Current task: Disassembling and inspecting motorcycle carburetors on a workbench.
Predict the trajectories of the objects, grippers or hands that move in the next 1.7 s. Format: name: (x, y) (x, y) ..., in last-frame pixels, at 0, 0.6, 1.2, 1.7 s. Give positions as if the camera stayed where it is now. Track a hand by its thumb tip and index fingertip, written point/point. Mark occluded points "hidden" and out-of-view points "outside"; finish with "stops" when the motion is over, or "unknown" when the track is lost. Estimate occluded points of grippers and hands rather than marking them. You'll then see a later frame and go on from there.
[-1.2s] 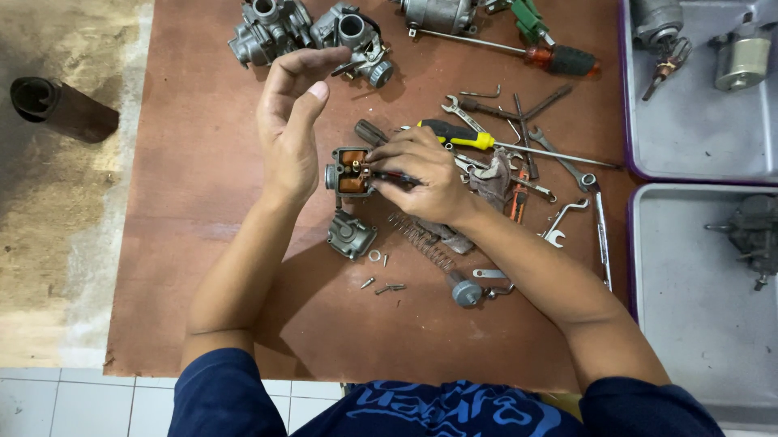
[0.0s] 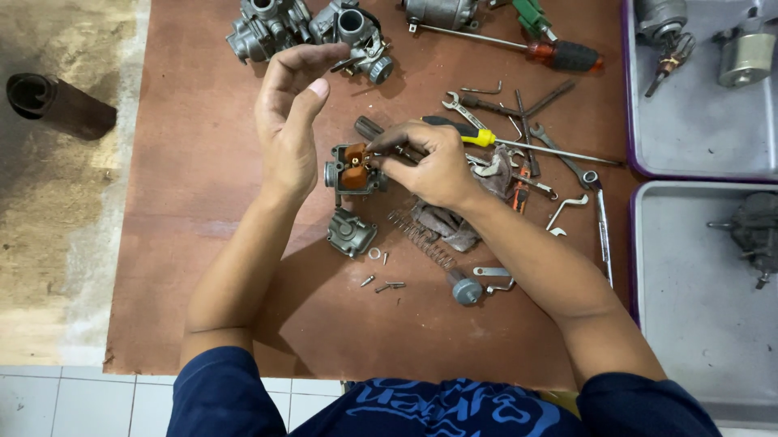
right hand: (380, 164)/(376, 148) (382, 171)/(377, 156) (388, 169)/(380, 161) (380, 186)/(375, 151)

